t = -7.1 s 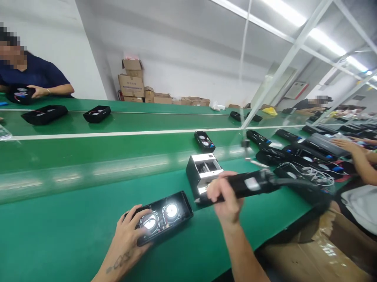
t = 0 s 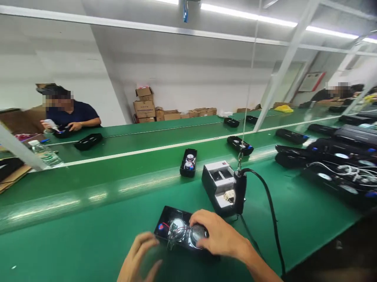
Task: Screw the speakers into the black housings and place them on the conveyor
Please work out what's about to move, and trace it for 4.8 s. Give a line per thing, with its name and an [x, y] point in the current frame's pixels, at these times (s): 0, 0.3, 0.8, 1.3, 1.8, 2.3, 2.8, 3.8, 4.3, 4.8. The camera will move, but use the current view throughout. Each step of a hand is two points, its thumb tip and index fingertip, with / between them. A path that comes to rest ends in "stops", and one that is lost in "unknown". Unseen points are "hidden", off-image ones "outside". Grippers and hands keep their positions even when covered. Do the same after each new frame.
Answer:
black electric screwdriver: [240, 192] [240, 192] [240, 192] [240, 192] [240, 192] [240, 192] [240, 192] [240, 192] [250, 193] [252, 178]
black speaker housing: [186, 233] [188, 231] [191, 250] [196, 248] [191, 229] [188, 228] [187, 229] [193, 234] [188, 233] [187, 218]
left hand: [156, 258]/[159, 244] [163, 247]/[170, 205] outside/[174, 245] [170, 281]/[180, 272] [181, 259]/[176, 249] [179, 246]/[175, 231] [181, 246]/[175, 232] [179, 264]/[178, 258] [173, 253]/[178, 253] [177, 237]/[178, 235]
right hand: [200, 237]/[190, 228] [178, 237]/[172, 233] [194, 257]/[187, 265] [197, 264]/[189, 280] [192, 252]/[185, 243] [182, 248]/[184, 236] [182, 249]/[185, 237] [207, 218]/[203, 209] [236, 193]/[241, 192] [230, 182]/[237, 179]

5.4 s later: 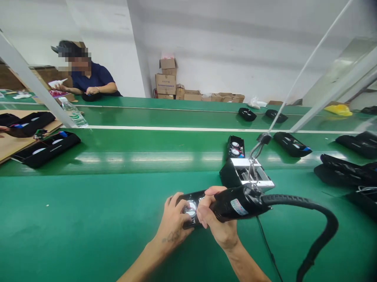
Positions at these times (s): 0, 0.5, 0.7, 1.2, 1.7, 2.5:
black electric screwdriver: [233, 204] [225, 203] [226, 202] [221, 205] [210, 211] [304, 209]
black speaker housing: [199, 208] [198, 208] [198, 208] [198, 207] [196, 207] [189, 210]
left hand: [192, 224]/[195, 221] [191, 224]/[194, 221] [191, 223]/[195, 222] [190, 221]/[196, 219] [189, 218]/[196, 205] [201, 227]/[197, 223]
right hand: [201, 206]/[208, 195] [197, 207]/[203, 198] [196, 206]/[202, 197] [192, 209]/[199, 201] [181, 215]/[191, 212] [266, 200]/[270, 192]

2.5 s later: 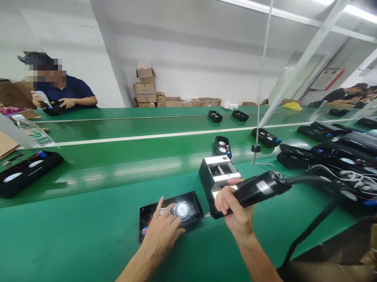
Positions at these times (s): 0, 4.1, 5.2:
black electric screwdriver: [250, 192] [239, 192] [239, 192]
black speaker housing: [171, 215] [159, 152] [159, 152]
black speaker housing: [29, 172] [136, 234] [175, 241]
left hand: [183, 229]/[179, 226] [132, 236]/[145, 228] [160, 248]/[167, 236]
right hand: [225, 190]/[230, 183] [169, 230]/[165, 221] [180, 241]/[173, 248]

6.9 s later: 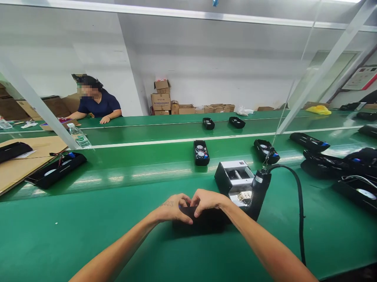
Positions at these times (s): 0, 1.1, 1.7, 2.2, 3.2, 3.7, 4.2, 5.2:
black electric screwdriver: [259, 194] [259, 194] [258, 193] [295, 187] [222, 205] [212, 215] [292, 187] [238, 203]
black speaker housing: [199, 216] [198, 219] [203, 232] [201, 215] [199, 217] [198, 215] [193, 216] [190, 218]
left hand: [192, 225]/[184, 215] [193, 228]/[185, 214] [185, 246]/[189, 247] [189, 229]/[190, 230] [196, 232]/[201, 228] [194, 226]/[201, 215] [184, 228]/[185, 219] [200, 230]/[200, 231]
right hand: [195, 218]/[192, 214] [193, 229]/[195, 222] [252, 195]/[260, 189] [267, 181]/[275, 179] [201, 208]/[204, 201] [188, 221]/[194, 219] [264, 177]/[272, 179] [216, 203]/[220, 198]

